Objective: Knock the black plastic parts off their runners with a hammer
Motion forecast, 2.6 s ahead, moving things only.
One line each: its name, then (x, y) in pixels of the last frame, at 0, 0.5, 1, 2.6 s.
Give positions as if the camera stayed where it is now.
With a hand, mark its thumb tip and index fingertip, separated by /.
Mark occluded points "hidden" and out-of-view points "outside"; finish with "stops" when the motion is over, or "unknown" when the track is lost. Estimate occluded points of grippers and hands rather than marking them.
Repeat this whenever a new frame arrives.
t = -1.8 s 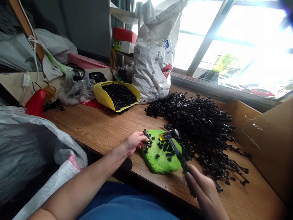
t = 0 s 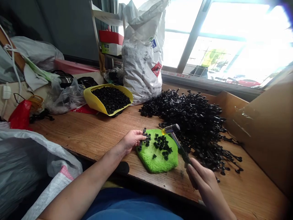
hammer with yellow tip and black handle: (181, 150) (179, 151) (167, 144) (223, 167)
right hand: (188, 166)/(189, 174) (185, 167)/(187, 174) (178, 156)/(182, 164) (223, 178)/(215, 179)

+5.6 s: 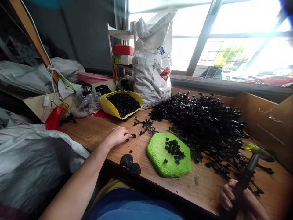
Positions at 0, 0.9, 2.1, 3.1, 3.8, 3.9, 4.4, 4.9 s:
hammer with yellow tip and black handle: (246, 176) (235, 172) hidden (163, 141) (175, 147) (181, 154) (187, 167) (195, 162)
black plastic runner: (130, 136) (145, 143) (146, 146) (145, 146) (149, 147) (151, 147) (155, 149) (156, 149)
left hand: (131, 135)/(130, 136) (148, 140)/(147, 139) (148, 142)/(147, 141) (148, 142)/(147, 140) (150, 142)/(149, 139) (152, 141)/(151, 139) (157, 142)/(153, 141) (158, 143)/(152, 142)
right hand: (242, 188)/(233, 184) (233, 184)/(227, 181) unknown

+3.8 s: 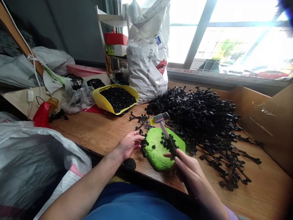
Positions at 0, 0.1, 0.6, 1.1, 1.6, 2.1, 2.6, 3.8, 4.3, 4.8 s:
hammer with yellow tip and black handle: (170, 142) (175, 149) (181, 161) (189, 156) (172, 156) (193, 161) (188, 159) (181, 149) (206, 158) (203, 161)
black plastic runner: (144, 143) (146, 142) (150, 144) (151, 145) (149, 147) (157, 143) (158, 145) (158, 146) hidden hidden
left hand: (145, 138)/(144, 134) (147, 137)/(146, 134) (152, 138)/(148, 136) (153, 138)/(148, 137) (153, 138)/(147, 137) (163, 139)/(158, 138) stops
right hand: (176, 158)/(168, 159) (184, 168)/(175, 167) (190, 181)/(189, 187) (194, 176)/(192, 179) (186, 174)/(190, 182) (201, 179)/(197, 182) (198, 177)/(200, 187) (194, 162)/(195, 170) (213, 177)/(212, 192) (209, 175)/(201, 181)

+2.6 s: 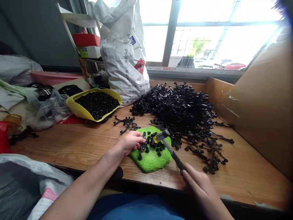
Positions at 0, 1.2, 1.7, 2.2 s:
hammer with yellow tip and black handle: (173, 154) (165, 146) (187, 150) (185, 153)
right hand: (183, 171)/(186, 180) (178, 157)/(180, 164) (194, 168)/(195, 183) (191, 166)/(186, 173)

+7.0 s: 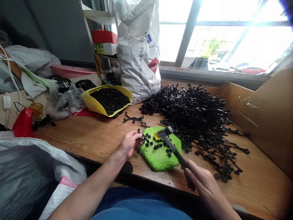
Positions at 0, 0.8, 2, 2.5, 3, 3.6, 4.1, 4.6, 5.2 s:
hammer with yellow tip and black handle: (176, 153) (167, 151) (164, 151) (182, 147) (180, 147) (170, 142) (190, 148) (197, 156) (200, 157)
black plastic runner: (141, 140) (141, 140) (141, 140) (144, 137) (147, 137) (146, 138) (110, 137) hidden hidden
left hand: (143, 135)/(140, 134) (143, 134)/(139, 134) (145, 133)/(140, 133) (148, 131)/(145, 132) (152, 131)/(148, 132) (149, 132)/(147, 131) (119, 133)/(117, 133) (80, 162)/(73, 170) (156, 139)/(162, 143)
right hand: (186, 169)/(187, 177) (181, 167)/(181, 173) (182, 164)/(183, 171) (190, 163)/(188, 169) (191, 163)/(191, 171) (183, 154)/(186, 161) (196, 161)/(196, 173) (202, 170)/(197, 176) (206, 172)/(198, 175)

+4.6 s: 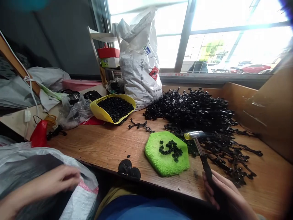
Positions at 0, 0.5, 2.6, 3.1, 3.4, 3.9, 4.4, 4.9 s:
black plastic runner: (138, 125) (138, 125) (137, 123) (131, 141) (127, 142) (139, 137) (151, 142) (152, 143)
left hand: (90, 169)/(84, 177) (161, 144)/(167, 147) (132, 124)/(134, 123) (125, 137)/(127, 139) (124, 133)/(117, 137) (140, 141)/(139, 140) (154, 139)/(152, 137) (156, 139)/(151, 138)

